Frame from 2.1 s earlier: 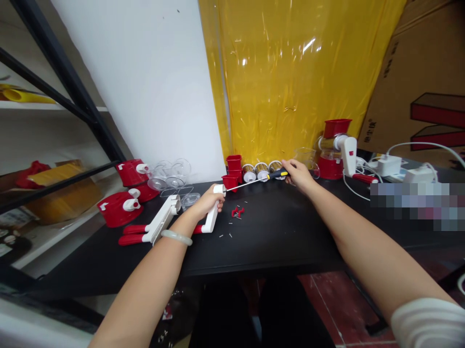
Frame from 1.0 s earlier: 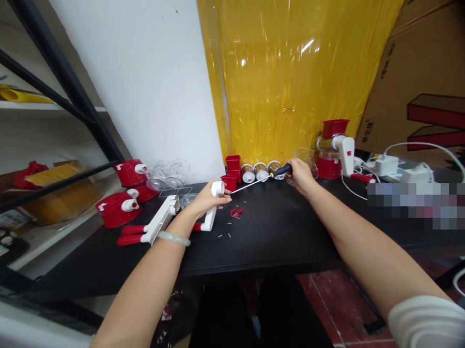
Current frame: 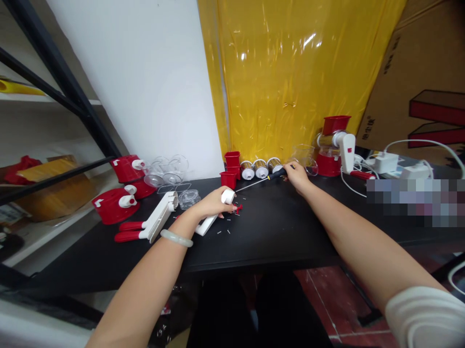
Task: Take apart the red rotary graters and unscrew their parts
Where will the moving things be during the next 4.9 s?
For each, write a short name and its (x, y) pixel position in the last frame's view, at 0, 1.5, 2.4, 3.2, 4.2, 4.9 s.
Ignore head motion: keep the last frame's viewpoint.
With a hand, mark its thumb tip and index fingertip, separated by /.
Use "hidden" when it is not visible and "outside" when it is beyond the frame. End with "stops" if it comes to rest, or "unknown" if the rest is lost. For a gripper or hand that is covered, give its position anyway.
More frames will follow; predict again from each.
black and yellow screwdriver: (270, 177) (264, 188) stops
white crank arm with red grip: (209, 218) (206, 182) (211, 189) (210, 214) (203, 221) (203, 221)
white crank cover plate: hidden (220, 180) (229, 181) (240, 188) (212, 213) (164, 216)
left hand: (238, 209)/(235, 197) (221, 179)/(222, 171) (235, 184)/(232, 172) (224, 182)/(222, 188) (209, 208)/(211, 206) (159, 227)/(157, 227)
right hand: (282, 166)/(284, 169) (224, 181)/(229, 191) (226, 182)/(233, 189) (246, 177)/(251, 182) (231, 185)/(233, 199) (226, 191)/(229, 202)

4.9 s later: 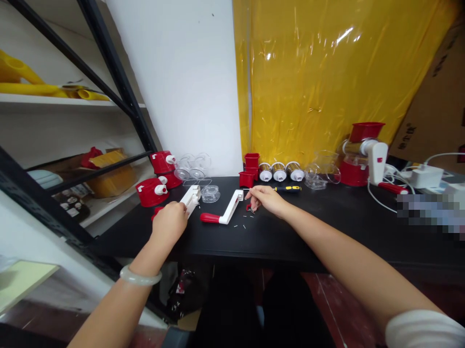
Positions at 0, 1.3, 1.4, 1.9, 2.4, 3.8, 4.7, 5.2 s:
left hand: (186, 213)/(183, 213) (187, 216)/(183, 217) (187, 215)/(183, 215) (189, 215)/(182, 217) (188, 221)/(184, 222) (189, 221)/(184, 222) (188, 215)/(179, 208) (238, 207)/(228, 201)

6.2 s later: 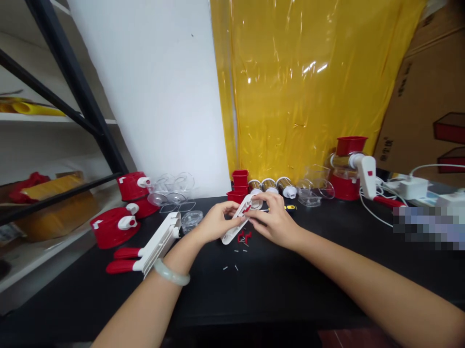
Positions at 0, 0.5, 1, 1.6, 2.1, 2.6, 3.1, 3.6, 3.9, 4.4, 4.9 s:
white crank arm with red grip: (239, 218) (245, 222) (247, 219) stops
left hand: (247, 220)/(247, 214) (254, 226)/(254, 217) (251, 226)/(255, 219) (254, 226)/(251, 225) (253, 224)/(251, 224) (254, 228)/(251, 223) (254, 227)/(252, 224) (250, 225)/(250, 221) (251, 225)/(250, 222) (249, 225)/(248, 222) (248, 225)/(246, 222)
right hand: (253, 219)/(247, 215) (254, 217)/(251, 216) (254, 219)/(254, 217) (254, 221)/(253, 220) (254, 220)/(252, 219) (254, 220)/(252, 219) (255, 220)/(253, 220) (254, 221)/(252, 219) (253, 222)/(252, 222) (253, 222)/(254, 222) (259, 216)/(255, 211)

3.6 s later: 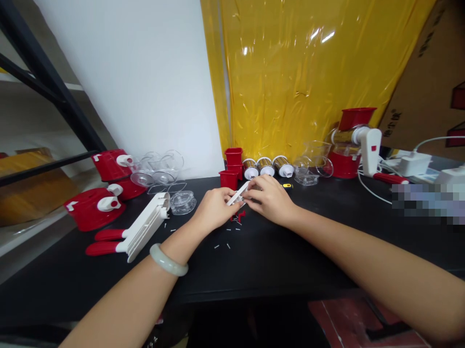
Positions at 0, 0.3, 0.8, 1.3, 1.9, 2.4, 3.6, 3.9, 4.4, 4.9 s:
white crank arm with red grip: (238, 195) (238, 195) (237, 195) (238, 196) (245, 201) (247, 205) (146, 187) (138, 193) (144, 196) (146, 198)
left hand: (242, 204)/(242, 201) (242, 204)/(242, 201) (240, 204)/(240, 201) (240, 204)/(237, 201) (245, 210)/(245, 207) (246, 216)/(246, 206) (147, 196)/(141, 187) (142, 202)/(132, 199) (147, 204)/(140, 201) (159, 203)/(146, 205)
right hand: (246, 200)/(244, 198) (245, 200)/(244, 200) (245, 201)/(246, 201) (252, 194)/(247, 189) (250, 201)/(246, 194) (250, 209)/(244, 200) (255, 183)/(246, 190) (252, 188)/(245, 199) (250, 190)/(246, 204) (250, 191)/(246, 205)

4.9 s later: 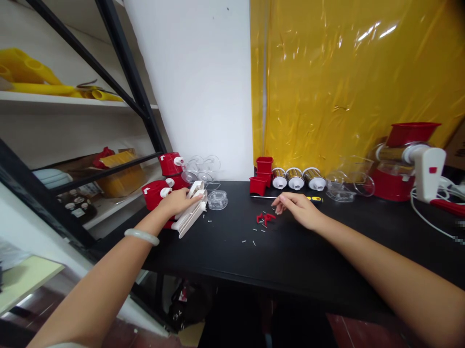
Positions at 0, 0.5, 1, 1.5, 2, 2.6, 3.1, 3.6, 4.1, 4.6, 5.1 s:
black and yellow screwdriver: (310, 198) (310, 198) (310, 198) (310, 198) (310, 198) (310, 198) (310, 198) (310, 198) (310, 198) (303, 198) (346, 175)
white crank arm with red grip: (193, 190) (194, 192) (192, 193) (191, 197) (190, 200) (192, 197) (183, 204) stops
white crank cover plate: (192, 219) (192, 219) (191, 226) (193, 226) (188, 225) stops
clear plastic grater housing: (348, 181) (348, 181) (348, 181) (348, 181) (348, 181) (348, 181) (347, 183) (308, 174) (284, 195) (249, 176) (247, 180)
left hand: (202, 195)/(191, 195) (205, 199)/(193, 197) (201, 202)/(192, 195) (200, 208)/(191, 194) (193, 223)/(184, 197) (203, 209)/(189, 188) (226, 207)/(204, 171) (262, 216)/(269, 179) (275, 207)/(278, 179) (252, 191)/(237, 162) (252, 191)/(241, 162)

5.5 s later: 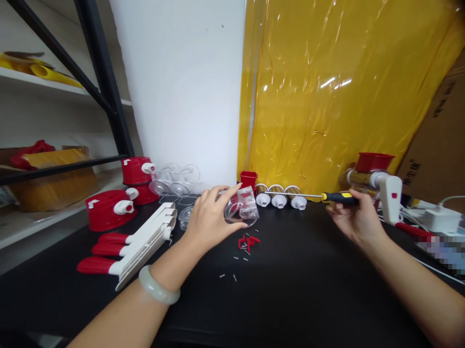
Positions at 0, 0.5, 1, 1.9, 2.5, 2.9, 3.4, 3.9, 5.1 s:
black and yellow screwdriver: (324, 197) (320, 199) (316, 199) (319, 198) (312, 200) (312, 199) (313, 200) stops
left hand: (244, 223)/(240, 186) (247, 229)/(246, 190) (245, 228)/(245, 191) stops
right hand: (348, 189)/(347, 201) (343, 190)/(345, 200) (346, 198)/(342, 193) (345, 186)/(338, 196) (336, 189)/(331, 198) (346, 188)/(332, 184) (344, 192)/(338, 190) (346, 195)/(343, 189) (341, 192)/(338, 192)

